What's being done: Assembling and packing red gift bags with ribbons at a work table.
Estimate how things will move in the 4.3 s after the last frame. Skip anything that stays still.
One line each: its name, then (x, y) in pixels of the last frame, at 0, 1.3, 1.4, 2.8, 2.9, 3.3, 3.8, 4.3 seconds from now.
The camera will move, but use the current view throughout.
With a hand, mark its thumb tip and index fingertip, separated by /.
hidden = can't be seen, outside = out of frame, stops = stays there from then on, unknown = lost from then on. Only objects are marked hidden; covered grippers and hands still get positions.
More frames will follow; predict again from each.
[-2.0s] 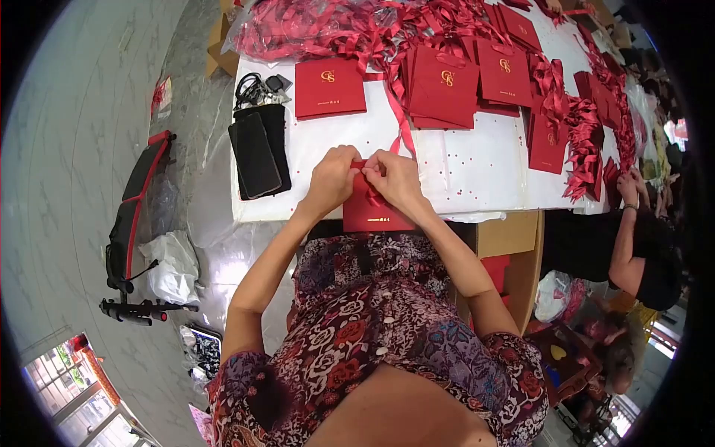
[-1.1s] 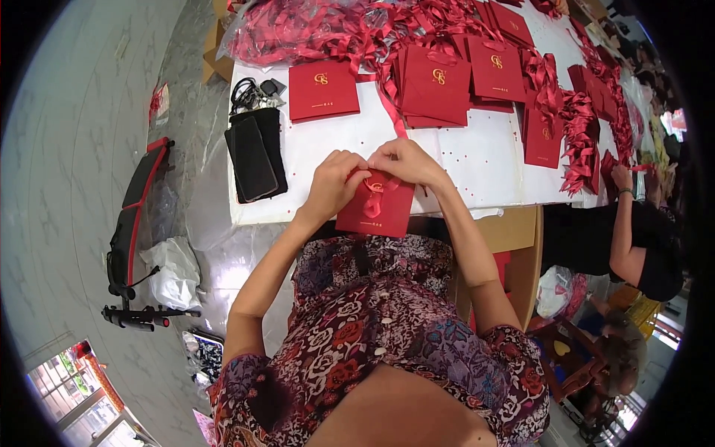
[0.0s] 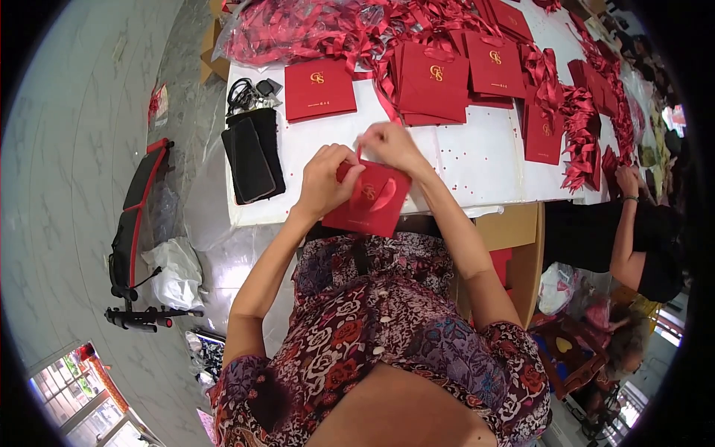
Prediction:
red gift bag with gold logo: (366, 197) (364, 194) (364, 193) (353, 180) (353, 181) (356, 185) (358, 194) (360, 201)
red satin ribbon: (382, 196) (369, 181) (369, 181) (347, 126) (346, 126) (342, 131) (331, 138) (332, 144)
red satin ribbon: (389, 111) (389, 111) (389, 111) (389, 111) (393, 132) (379, 139) stops
left hand: (359, 167)/(354, 164) (361, 143)/(356, 140) (359, 142)/(353, 138) (362, 184)/(356, 150) (361, 178)/(355, 146) (362, 171)/(360, 146) (363, 169)/(360, 158) (366, 171)/(362, 163)
right hand: (361, 141)/(363, 145) (368, 135)/(364, 133) (368, 135)/(365, 133) (405, 180)/(406, 175) (404, 179)/(406, 174) (384, 174)/(382, 173) (375, 170)/(384, 168) (374, 173)/(380, 167)

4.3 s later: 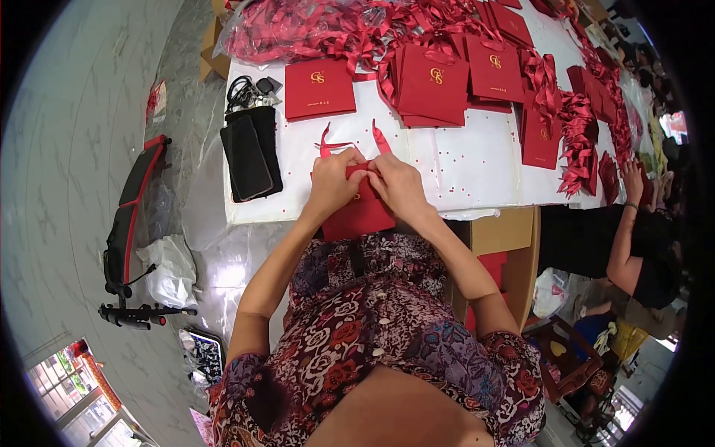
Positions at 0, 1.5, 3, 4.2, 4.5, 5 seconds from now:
red gift bag with gold logo: (356, 202) (348, 190) (359, 197) (371, 191) (375, 188) (372, 194)
red satin ribbon: (330, 144) (350, 125) stops
red satin ribbon: (381, 142) (387, 155) (350, 174) (405, 184) (409, 182) (403, 194)
left hand: (363, 172)/(359, 164) (357, 158)/(355, 152) (340, 176)/(339, 155) (338, 165)/(341, 161) (342, 167)/(345, 165) (349, 166)/(346, 163)
right hand: (371, 174)/(378, 168) (390, 164)/(402, 165) (357, 169)/(360, 166) (353, 173)/(360, 171) (358, 174)/(364, 173) (355, 174)/(358, 169)

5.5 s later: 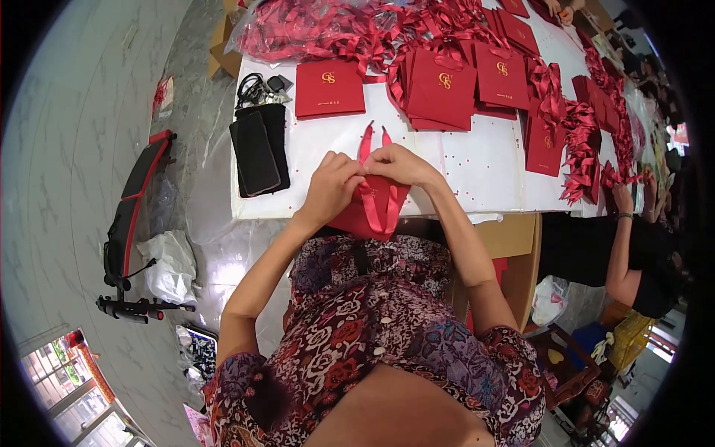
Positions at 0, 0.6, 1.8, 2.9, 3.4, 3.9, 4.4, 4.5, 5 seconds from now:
red gift bag with gold logo: (369, 203) (365, 206) (386, 194) (452, 71) (456, 80) (431, 82) (442, 82) stops
red gift bag with gold logo: (330, 87) (330, 87) (330, 87) (330, 87) (330, 87) (330, 87) (318, 89) (318, 94) (346, 174)
red satin ribbon: (368, 140) (360, 143) (385, 147) hidden hidden hidden hidden hidden hidden
red satin ribbon: (378, 218) (382, 191) (389, 203) (450, 40) (459, 52) (431, 56) (444, 55) stops
left hand: (360, 177)/(359, 172) (358, 177)/(353, 170) (364, 153)/(357, 139) (415, 74)/(391, 50) (424, 76)/(397, 47) (415, 80)/(386, 52) (353, 114)/(334, 86) (352, 123)/(333, 96) (375, 205)/(365, 173)
right hand: (365, 168)/(367, 174) (375, 135)/(375, 138) (398, 138)/(392, 137) (468, 123)/(465, 115) (443, 103)/(455, 83) (428, 95)/(436, 76) (431, 97)/(436, 78) (407, 109)/(406, 90) (382, 129)/(381, 118)

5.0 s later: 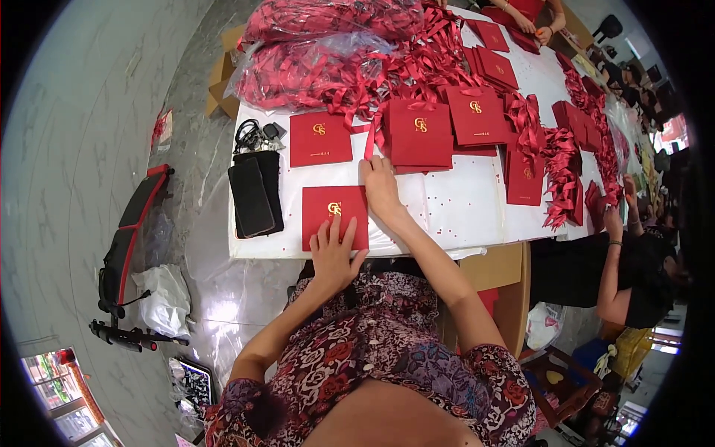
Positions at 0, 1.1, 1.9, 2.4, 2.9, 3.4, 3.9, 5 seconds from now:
red gift bag with gold logo: (335, 218) (341, 220) (345, 230) (355, 237) (357, 240) (360, 242) (345, 229) (353, 234)
red satin ribbon: (370, 141) (353, 209) (349, 233) (349, 202) (357, 209) (359, 213) (375, 233) (363, 206)
left hand: (363, 247)/(353, 217) (348, 195)/(357, 189) (349, 207)/(338, 194) (354, 207)/(354, 202) (360, 208)/(362, 202) (366, 213)/(367, 204) (368, 221)/(375, 214) (356, 213)/(358, 204)
right hand: (369, 175)/(368, 165) (375, 217)/(375, 213) (370, 203)/(372, 200) (370, 209)/(374, 205) (373, 214)/(378, 210) (373, 213)/(377, 207) (379, 217)/(378, 218) (362, 208)/(365, 208)

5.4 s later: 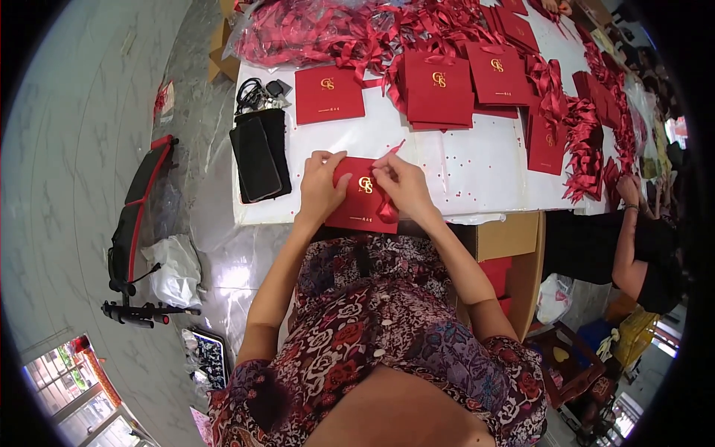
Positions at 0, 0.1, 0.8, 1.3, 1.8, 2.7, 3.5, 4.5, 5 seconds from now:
red gift bag with gold logo: (363, 194) (368, 197) (380, 205) (382, 204) (380, 206) (374, 211) (376, 202) (341, 201) (357, 199)
red satin ribbon: (385, 201) (386, 203) (376, 215) (382, 215) (379, 226) (374, 209) (384, 190) (350, 145) (363, 147)
red satin ribbon: hidden hidden hidden hidden (374, 83) (374, 83) (374, 83) (369, 81) (376, 120)
left hand: (346, 172)/(343, 155) (352, 177)/(349, 158) (357, 175)/(358, 172) (367, 176)/(361, 167) (374, 184)/(373, 179) (365, 176)/(360, 172) (371, 156)/(368, 149) (342, 226)/(348, 193) (370, 238)/(372, 194)
right hand: (376, 171)/(379, 170) (371, 173)/(375, 170) (368, 180)/(374, 178) (377, 174)/(379, 170) (379, 172)/(379, 178) (401, 146)/(405, 150) (389, 149)/(387, 152) (371, 101)/(373, 85) (390, 159)/(382, 138)

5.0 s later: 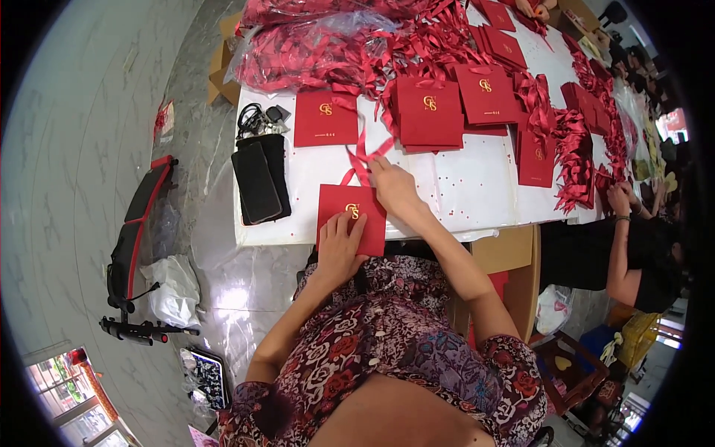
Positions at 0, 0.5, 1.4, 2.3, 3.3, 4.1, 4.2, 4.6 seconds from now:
red satin ribbon: (356, 170) (361, 172) (361, 171) (358, 172) (379, 168) (369, 162) stops
red satin ribbon: (369, 143) (383, 165) (379, 161) (379, 177) (403, 220) (393, 183) (392, 186) (374, 184)
left hand: (365, 257)/(366, 215) (365, 243)/(363, 213) (403, 195)/(409, 193) (366, 209)/(366, 193) (379, 214)/(381, 205) (369, 190)/(371, 181) (374, 188)/(375, 182) (372, 179)/(379, 182)
right hand: (382, 180)/(375, 160) (423, 190)/(428, 185) (411, 181)/(408, 176) (378, 203)/(385, 201) (378, 187)/(382, 194) (398, 180)/(406, 179) (395, 180)/(404, 179) (374, 204)/(376, 200)

